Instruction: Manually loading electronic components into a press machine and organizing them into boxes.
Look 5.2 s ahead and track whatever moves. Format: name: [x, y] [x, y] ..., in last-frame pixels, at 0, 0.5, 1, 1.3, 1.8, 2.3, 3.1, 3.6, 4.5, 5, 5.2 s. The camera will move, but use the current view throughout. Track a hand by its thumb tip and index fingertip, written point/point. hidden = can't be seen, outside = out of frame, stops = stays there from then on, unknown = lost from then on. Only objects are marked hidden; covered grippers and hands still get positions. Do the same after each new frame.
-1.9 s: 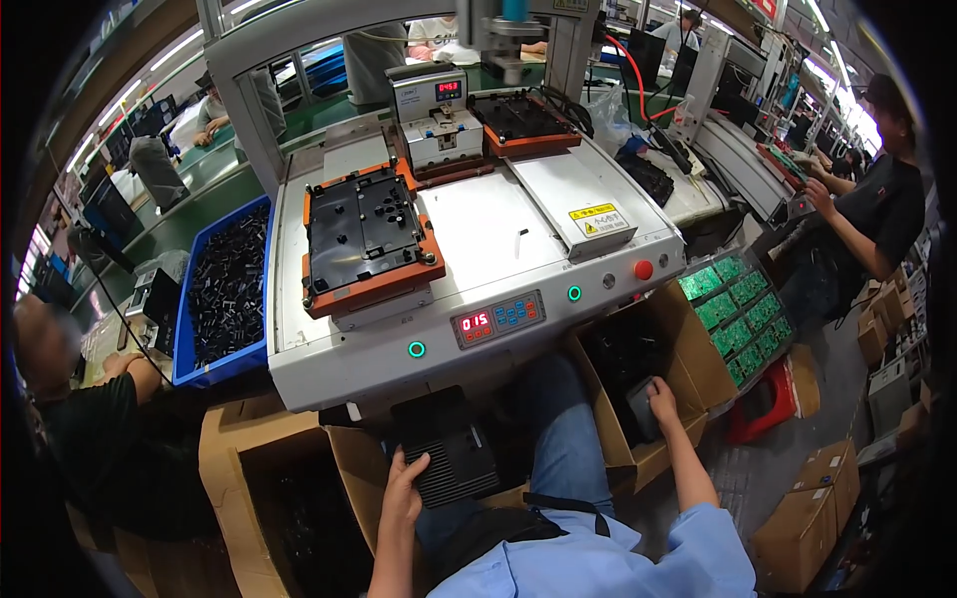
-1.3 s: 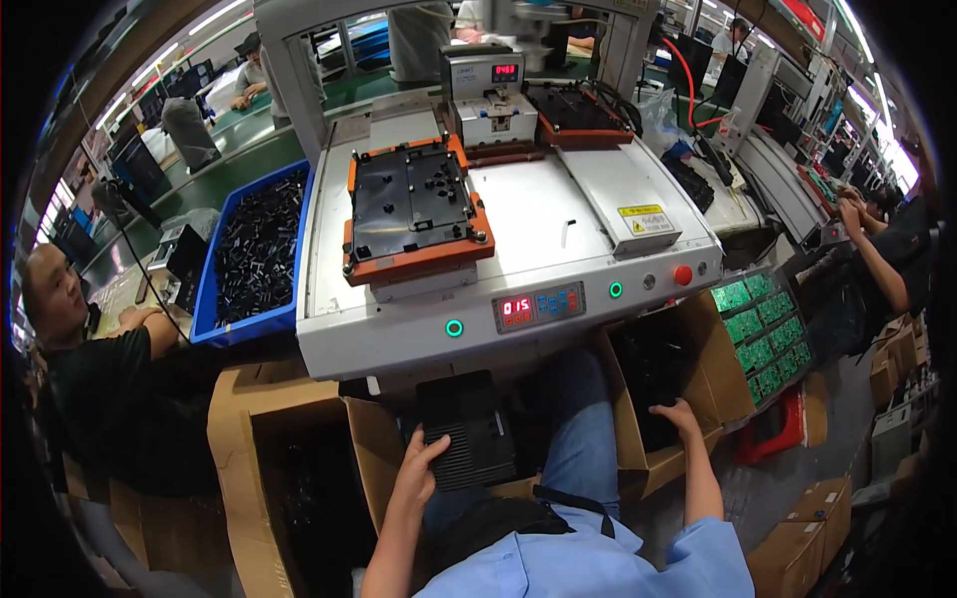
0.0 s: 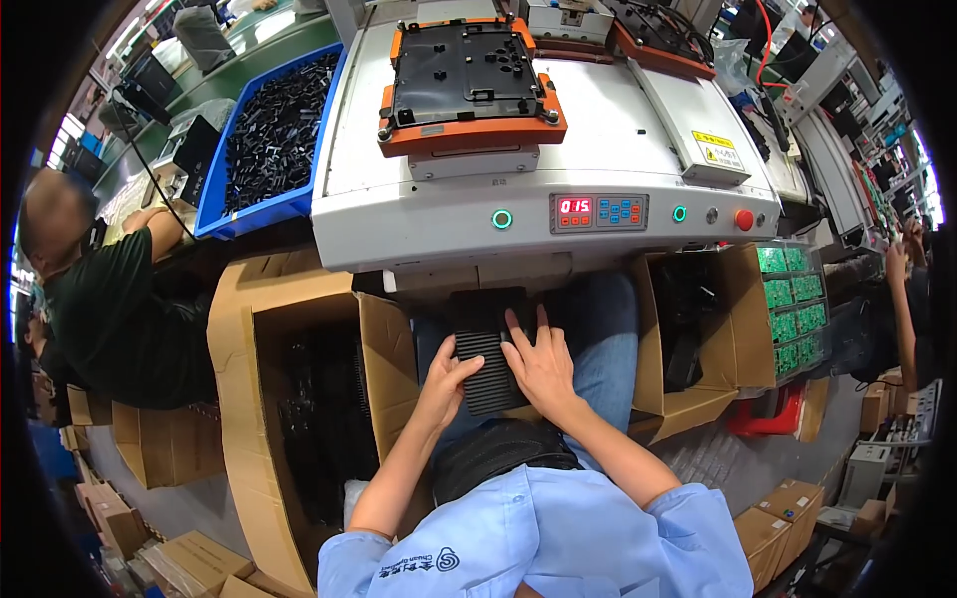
black ribbed plastic housing: [490, 351] [536, 384] [528, 363] [523, 368] [521, 368] [515, 362] [467, 349] [456, 332] [457, 314] [450, 340] [449, 351]
black ribbed plastic housing: [465, 72] [465, 72] [465, 72] [465, 72] [475, 76] outside [746, 135] stops
flat black cover panel: hidden hidden hidden hidden hidden hidden hidden hidden [784, 243] [808, 173] [755, 117]
left hand: [481, 359]/[476, 334] [488, 379]/[502, 344] [487, 380]/[505, 350] [477, 382]/[501, 352] [474, 381]/[502, 352] [462, 375]/[489, 348] [484, 372]/[475, 347] [464, 356]/[458, 327] [491, 341]/[477, 319] [498, 351]/[476, 328] [501, 354]/[476, 329]
right hand: [512, 344]/[517, 310] [544, 354]/[537, 326] [564, 105]/[573, 82] [538, 48]/[552, 48] [521, 50]/[541, 66] [701, 20]/[674, 17] [751, 151]/[751, 152] [791, 239]/[790, 225] [765, 238]/[770, 235] [816, 172]/[816, 168] [767, 132]/[764, 119]

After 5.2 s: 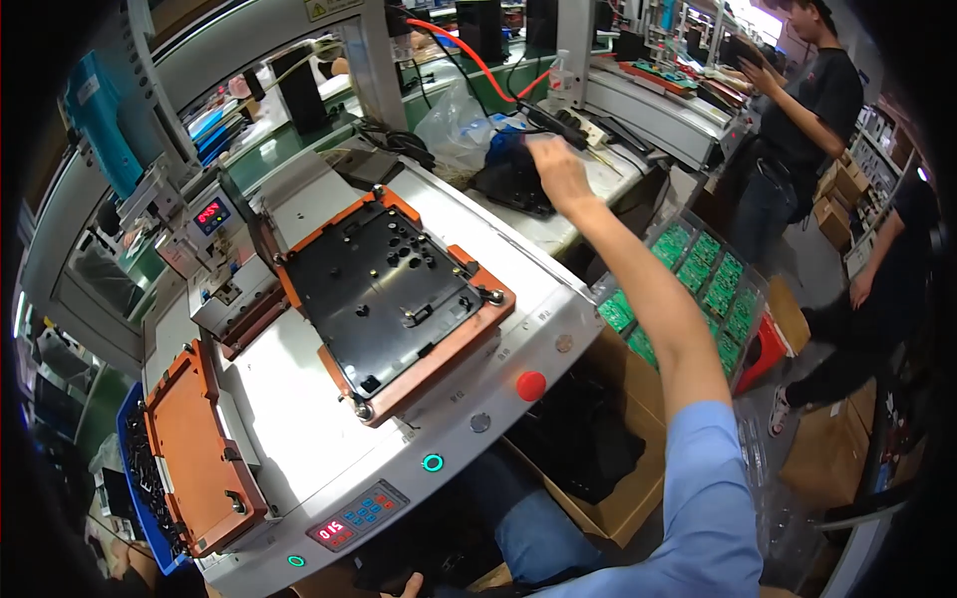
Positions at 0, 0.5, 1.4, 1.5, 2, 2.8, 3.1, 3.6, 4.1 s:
black ribbed plastic housing: [392, 579] [394, 567] outside outside hidden [171, 484] [159, 462] stops
left hand: [421, 577]/[394, 561] [423, 583]/[392, 562] outside/[382, 568] outside/[384, 568] outside/[396, 570] [396, 597]/[394, 570] [398, 596]/[396, 570] [392, 595]/[390, 569] [383, 591]/[380, 565]
right hand: [542, 160]/[530, 148] [546, 189]/[544, 179] outside/[397, 586] outside/[393, 588] [182, 365]/[206, 345] [200, 331]/[245, 321] [209, 314]/[233, 315] [235, 456]/[249, 423] [246, 486]/[242, 473]

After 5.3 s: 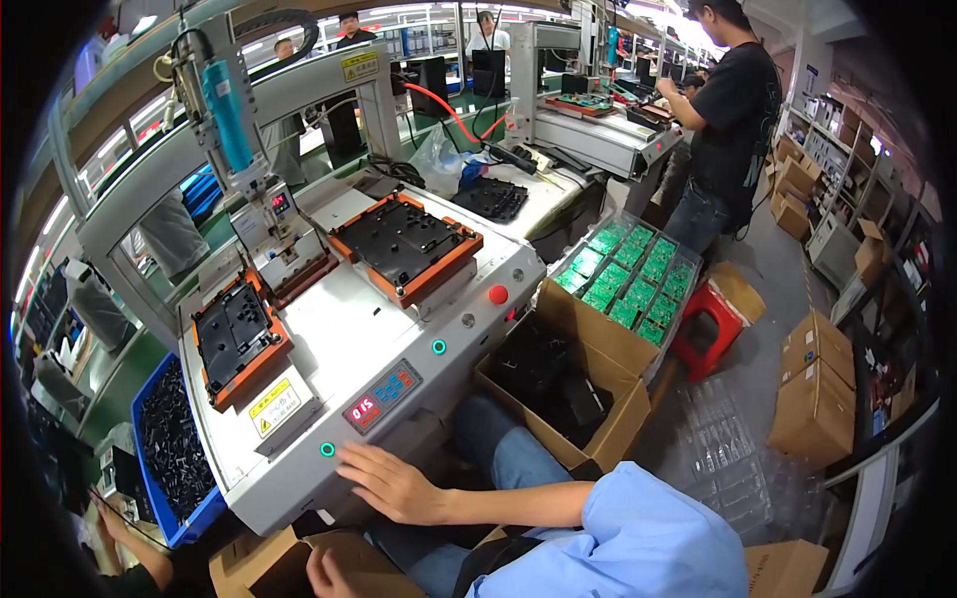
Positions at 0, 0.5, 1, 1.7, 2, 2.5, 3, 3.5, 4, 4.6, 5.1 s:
black ribbed plastic housing: [401, 238] [401, 238] [401, 238] [401, 238] [401, 238] [401, 238] [401, 238] [407, 207] [487, 196] [478, 198] [478, 198]
black ribbed plastic housing: hidden hidden hidden outside outside [433, 535] [426, 539] [415, 561] [428, 522] [449, 531] [412, 535]
left hand: [329, 559]/[323, 550] outside outside outside outside/[328, 587] [397, 528]/[405, 524] [391, 527]/[406, 530] [395, 527]/[419, 541] [397, 476]/[418, 489] [451, 515]/[468, 522] [410, 515]/[444, 529]
right hand: [364, 491]/[347, 465] [485, 468]/[475, 455] [491, 466]/[480, 457] [497, 286]/[491, 276] [464, 221]/[471, 222] [436, 190]/[451, 194] [399, 190]/[420, 190] [422, 170]/[429, 185] [497, 190]/[501, 203] [483, 452]/[475, 453] [432, 478]/[430, 489]

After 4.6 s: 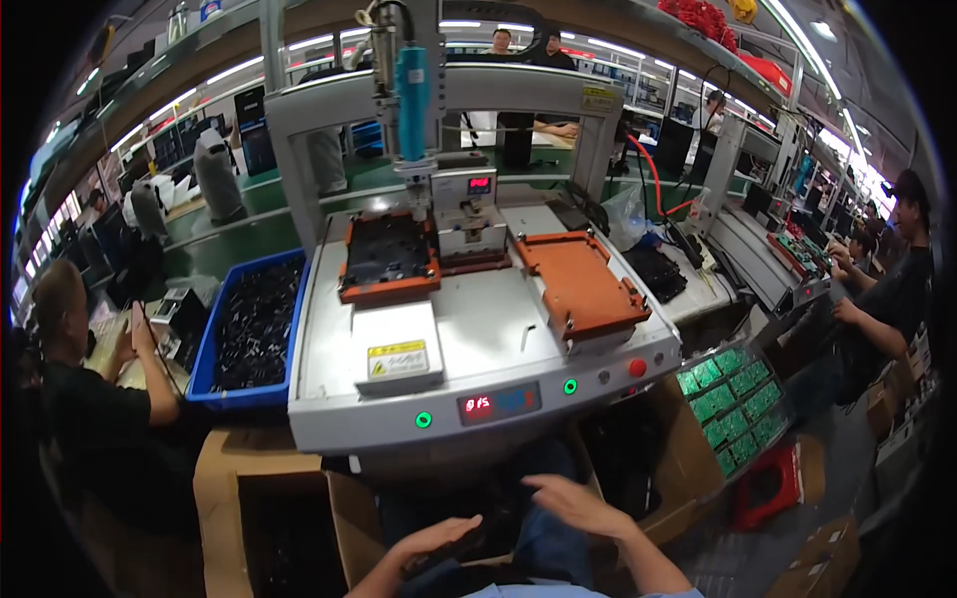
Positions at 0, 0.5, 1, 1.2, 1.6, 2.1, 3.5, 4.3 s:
black ribbed plastic housing: [461, 535] [434, 521] [469, 518] [462, 523] [451, 505] [451, 504] [467, 507] [467, 513]
left hand: [474, 524]/[481, 537] [444, 505]/[463, 531] [428, 491]/[450, 497] [446, 506]/[448, 500] [434, 503]/[432, 490] [436, 501]/[432, 490] [457, 510]/[449, 490] [454, 514]/[450, 495]
right hand: [547, 488]/[536, 484] [487, 485]/[476, 493] [514, 480]/[509, 495] [538, 468]/[535, 476] [618, 437]/[629, 431] [629, 423]/[637, 421] [495, 491]/[499, 487] [491, 498]/[498, 497]

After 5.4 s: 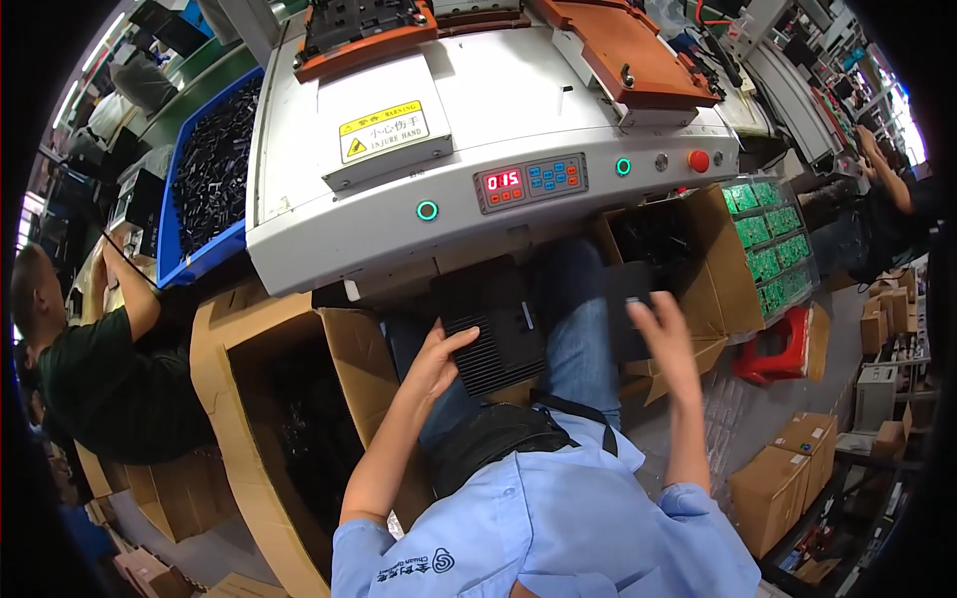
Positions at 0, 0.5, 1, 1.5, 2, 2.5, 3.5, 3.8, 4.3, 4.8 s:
black ribbed plastic housing: [490, 324] [478, 331] [538, 278] [661, 23] [617, 19] stops
flat black cover panel: [630, 311] [507, 318] hidden hidden hidden hidden hidden hidden hidden hidden
left hand: [476, 333]/[471, 308] [466, 323]/[469, 307] [455, 318]/[497, 361] [453, 308]/[496, 327] [445, 307]/[489, 320] [437, 307]/[478, 313] [432, 302]/[469, 303] [430, 302]/[467, 302] [313, 381]/[323, 376] [347, 396]/[312, 394]
right hand: [637, 308]/[639, 306] [501, 332]/[506, 294] [617, 265]/[619, 233] [695, 10]/[694, 13] [654, 13]/[673, 27] [624, 4]/[635, 18] [709, 94]/[717, 78] [628, 190]/[630, 167] [608, 280]/[602, 271] [570, 309]/[565, 300]

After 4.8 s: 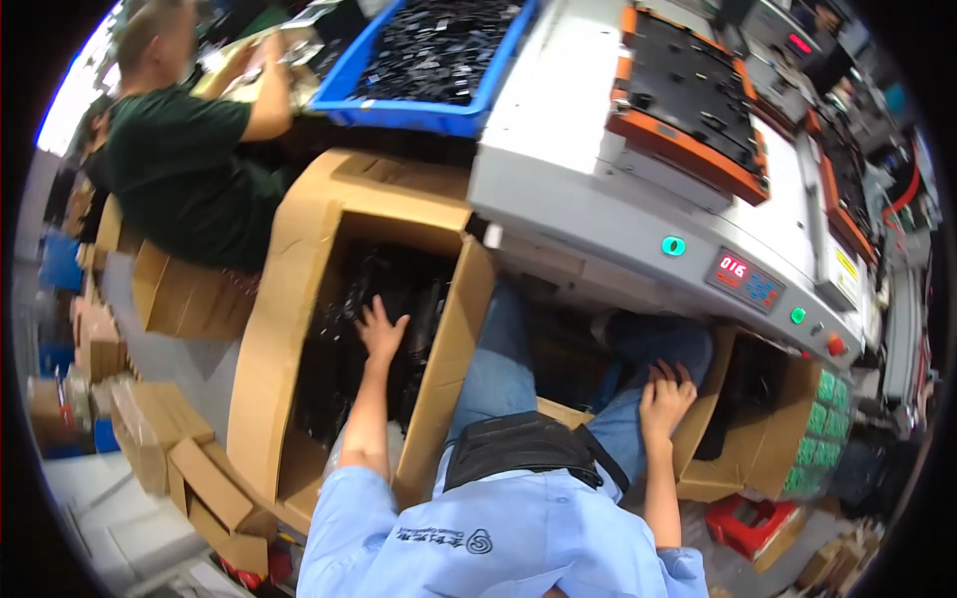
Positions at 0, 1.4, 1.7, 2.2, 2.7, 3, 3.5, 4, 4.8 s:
black ribbed plastic housing: [692, 90] [692, 90] [692, 90] [683, 68] [903, 283] [861, 258] [869, 270] stops
black ribbed plastic housing: hidden [455, 397] [467, 397] [475, 375] [497, 367] [515, 362] [567, 354] [611, 375] [585, 361]
left hand: [404, 319]/[373, 297] [516, 304]/[524, 348] [512, 297]/[523, 341] [498, 289]/[519, 325] [528, 309]/[544, 339] [544, 314]/[556, 343] [627, 362]/[622, 384] [608, 385]/[618, 384] [567, 353]/[571, 326]
right hand: [655, 378]/[657, 368] [756, 129]/[768, 148] [722, 44]/[738, 67] [721, 87]/[724, 101] [900, 323]/[893, 322] [866, 273]/[860, 280] [846, 403]/[850, 389] [647, 386]/[639, 377] [765, 356]/[771, 358]

